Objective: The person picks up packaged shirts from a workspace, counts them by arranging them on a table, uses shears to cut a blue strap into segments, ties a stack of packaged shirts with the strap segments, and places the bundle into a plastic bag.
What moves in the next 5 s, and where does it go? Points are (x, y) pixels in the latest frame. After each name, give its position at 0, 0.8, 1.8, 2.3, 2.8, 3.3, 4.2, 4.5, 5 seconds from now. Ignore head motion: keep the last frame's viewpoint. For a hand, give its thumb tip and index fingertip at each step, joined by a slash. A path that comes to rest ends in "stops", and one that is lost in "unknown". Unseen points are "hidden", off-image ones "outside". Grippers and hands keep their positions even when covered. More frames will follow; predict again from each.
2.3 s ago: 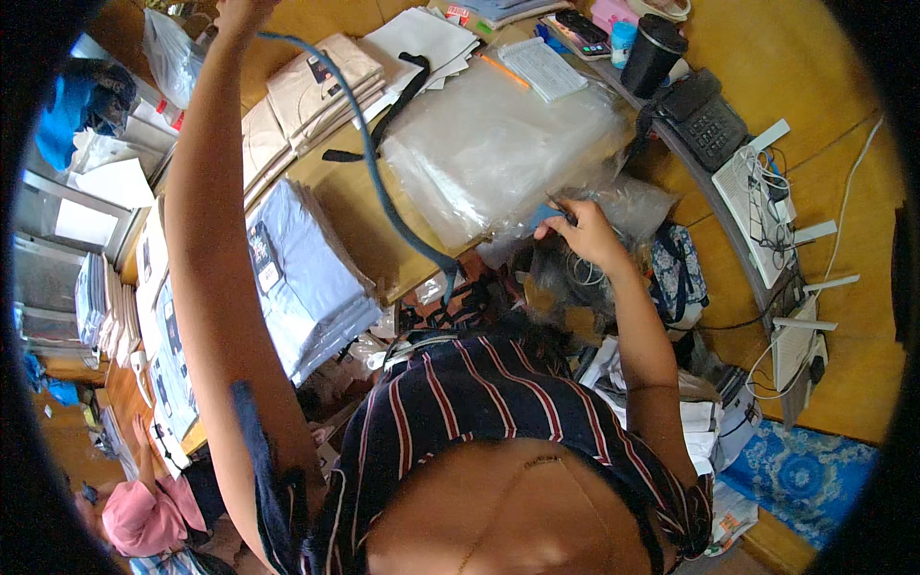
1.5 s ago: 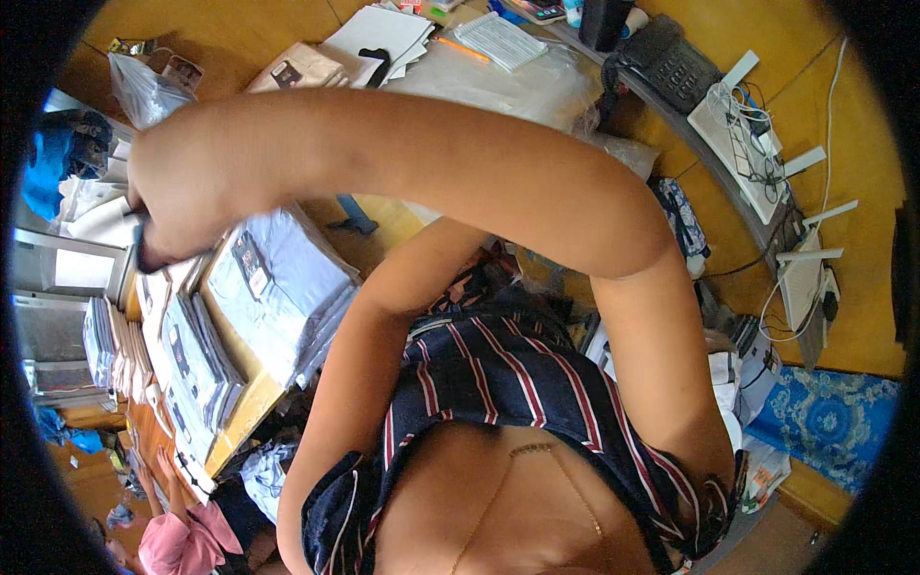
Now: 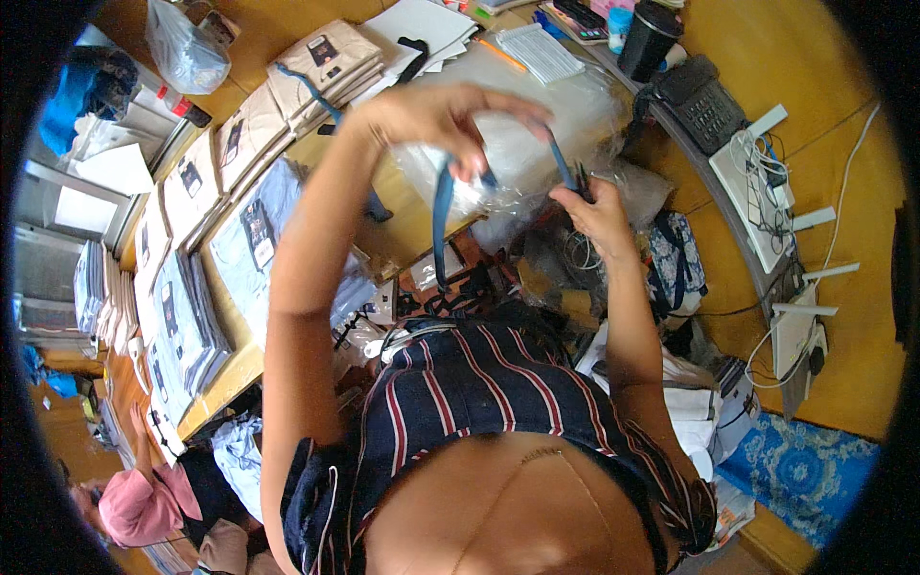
long blue fabric strap: (558, 158) (359, 178) (513, 181) (499, 183) (498, 199) (471, 230) (579, 86) (564, 95) (518, 149)
small black shears: (584, 183) hidden (568, 210) (548, 196) (547, 206) (552, 206) hidden hidden (594, 163)
left hand: (478, 160)/(531, 111) (558, 182)/(564, 187) (500, 225)/(554, 143) (491, 230)/(549, 157) (508, 191)/(543, 153) (494, 215)/(537, 169) (581, 162)/(577, 145) (543, 189)/(561, 167) (525, 156)/(550, 109)
right hand: (557, 193)/(554, 190) (152, 204)/(220, 143) (555, 177)/(534, 199) (549, 174)/(526, 196) (544, 185)/(523, 205) (560, 188)/(537, 199) outside outside (577, 151)/(560, 167)

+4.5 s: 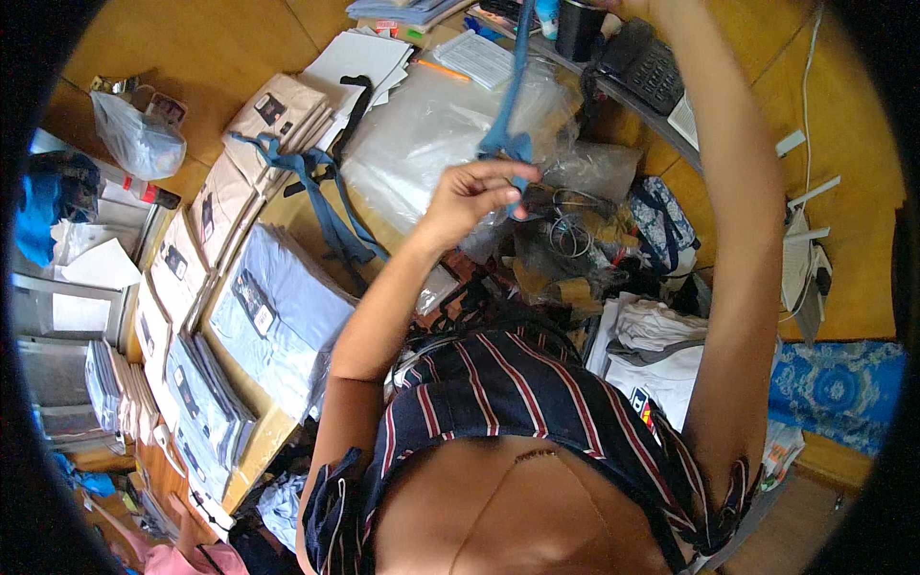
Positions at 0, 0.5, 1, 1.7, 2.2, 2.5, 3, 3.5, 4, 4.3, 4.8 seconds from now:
long blue fabric strap: (509, 101) (478, 165) (480, 195) (544, 122) (538, 113) (493, 156) (516, 168) (509, 188) (543, 201) (527, 97) (475, 127)
small black shears: hidden (553, 160) (503, 162) (535, 24) (536, 94) (535, 128) (534, 171) (521, 165) (557, 165) (543, 163) (521, 160)
blue strap segment: hidden hidden hidden hidden hidden hidden hidden hidden (389, 103) (392, 109) (400, 129)
left hand: (512, 196)/(523, 170) (486, 170)/(499, 118) (497, 187)/(517, 125) (319, 120)/(315, 108) (532, 218)/(539, 214) (505, 175)/(508, 126) (521, 184)/(532, 118) (517, 184)/(526, 109) (275, 53)/(261, 31) (445, 109)/(448, 76) (478, 197)/(481, 186)
right hand: outside (534, 153)/(522, 171) (513, 164)/(509, 182) (504, 54)/(501, 77) outside (538, 121)/(534, 122) (535, 173)/(529, 182) (529, 168)/(528, 180) (529, 190)/(521, 180) outside (485, 6)/(501, 21)

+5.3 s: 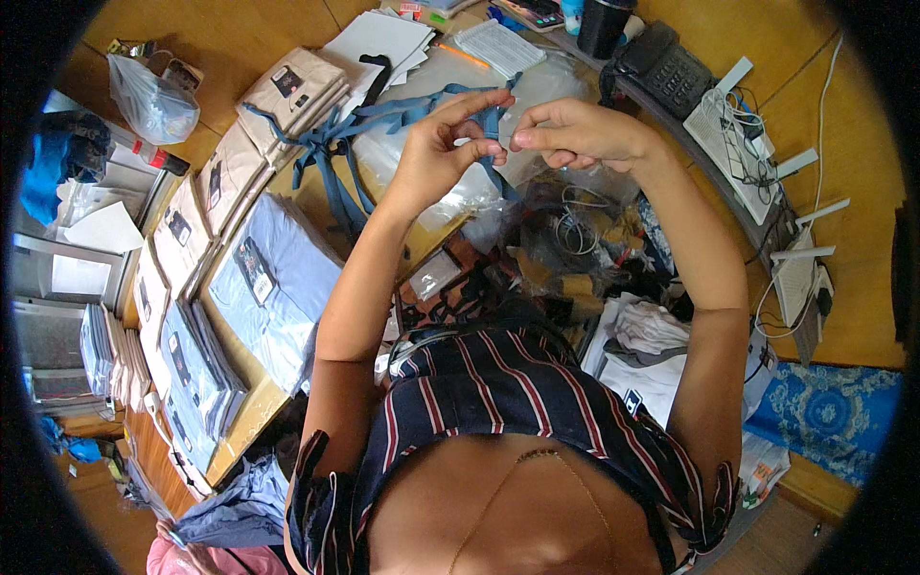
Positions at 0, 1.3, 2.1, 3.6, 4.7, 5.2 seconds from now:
long blue fabric strap: (490, 155) (526, 98) (465, 151) (530, 98) (480, 141) (518, 86)
small black shears: (517, 139) hidden (487, 111) hidden (519, 109) hidden
blue strap segment: hidden hidden hidden hidden (449, 97) (458, 138)
left hand: (497, 147)/(505, 100) (542, 206)/(547, 193) (478, 128)/(483, 76) (536, 216)/(543, 217) (480, 111)/(464, 40) (468, 72)/(439, 44)

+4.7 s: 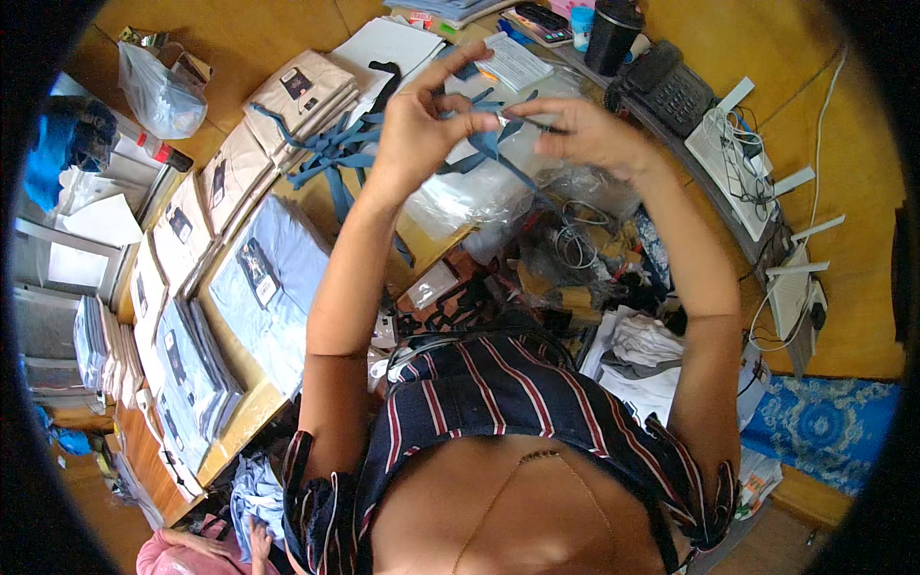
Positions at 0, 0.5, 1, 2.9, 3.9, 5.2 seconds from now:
long blue fabric strap: (496, 152) (539, 102) (553, 116) (544, 103) (520, 161) (541, 162)
small black shears: (535, 124) hidden hidden hidden (530, 123) (556, 124)
blue strap segment: (467, 108) (472, 148) (472, 148) (472, 148) hidden hidden
left hand: (498, 123)/(486, 52) (485, 84)/(459, 54) (557, 220)/(568, 210) (541, 191)/(531, 164) (518, 132)/(527, 89) (541, 138)/(551, 89)
right hand: (520, 150)/(510, 141) outside outside outside (530, 121)/(540, 143) (557, 120)/(553, 142)

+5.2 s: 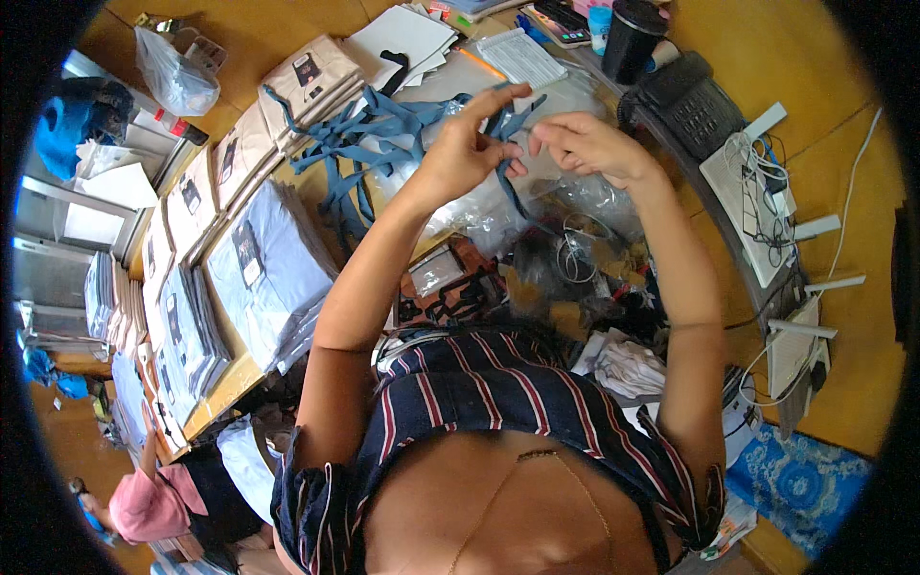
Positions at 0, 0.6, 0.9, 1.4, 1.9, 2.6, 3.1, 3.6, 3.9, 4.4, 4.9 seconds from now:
long blue fabric strap: (506, 180) (588, 255) (576, 248) hidden hidden hidden hidden hidden hidden hidden hidden
small black shears: (538, 137) (624, 254) (614, 155) hidden hidden hidden hidden hidden hidden hidden hidden
stack of packaged light blue shirts: (269, 273) (269, 273) (269, 273) (269, 273) (269, 273) (269, 273) (269, 273) (280, 272) (246, 289) stops
blue strap segment: hidden hidden hidden hidden (319, 164) (219, 278) (248, 213) (260, 298) (271, 344) (227, 361) (220, 350)
blue strap segment: (500, 118) (391, 112) (390, 119) hidden hidden hidden hidden hidden hidden hidden hidden
left hand: (518, 151)/(533, 98) (360, 93)/(342, 64) (372, 176)/(342, 123) (240, 337)/(225, 329) (191, 251)/(175, 231) (200, 293)/(185, 273) (206, 253)/(216, 262) (239, 251)/(248, 252) (264, 325)/(270, 330) (218, 372)/(227, 365) (199, 362)/(181, 356)
right hand: (537, 133)/(535, 155) (609, 262)/(614, 257) (604, 164)/(610, 146) (379, 152)/(368, 141) (292, 145)/(285, 146) (249, 216)/(260, 221) (316, 166)/(321, 175) (328, 168)/(324, 177) (340, 202)/(342, 210) (373, 207)/(386, 215) (350, 205)/(356, 219)

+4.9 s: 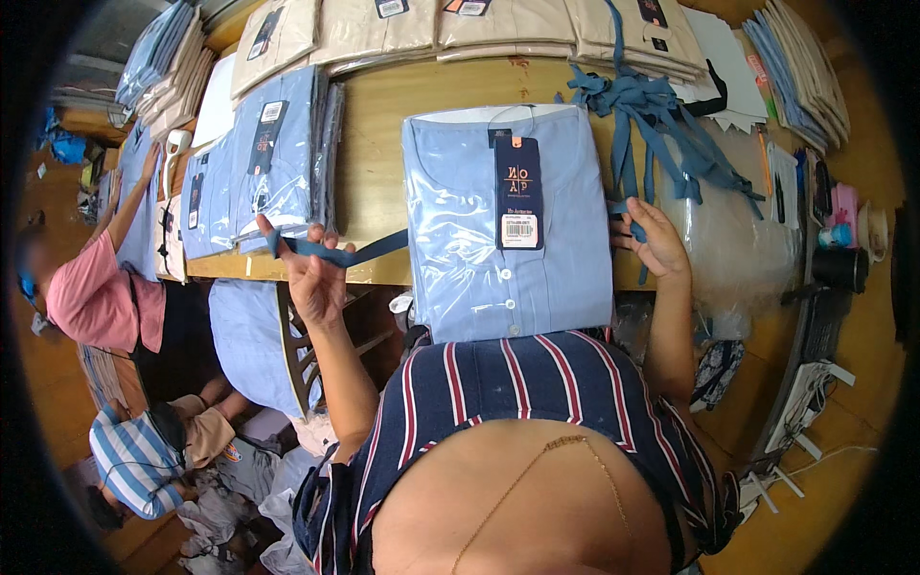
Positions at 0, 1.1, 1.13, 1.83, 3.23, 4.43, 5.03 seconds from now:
stack of packaged light blue shirts: (507, 223) (507, 223) (507, 223) (511, 218) (487, 202) (399, 188) (351, 154)
blue strap segment: (367, 252) (484, 209) (483, 209) (453, 208) (446, 192) (361, 178) (390, 165)
left hand: (312, 250)/(270, 216) (575, 250)/(560, 240) (578, 250)/(562, 241) (557, 241)/(568, 234) (304, 159)/(338, 193) (343, 176)/(350, 176) (307, 169)/(337, 169)
right hand: (636, 198)/(629, 214) (604, 216)/(598, 201) (606, 216)/(600, 203) (588, 217)/(576, 195) (526, 120)/(528, 172) (397, 195)/(414, 192) (467, 59)/(479, 106)

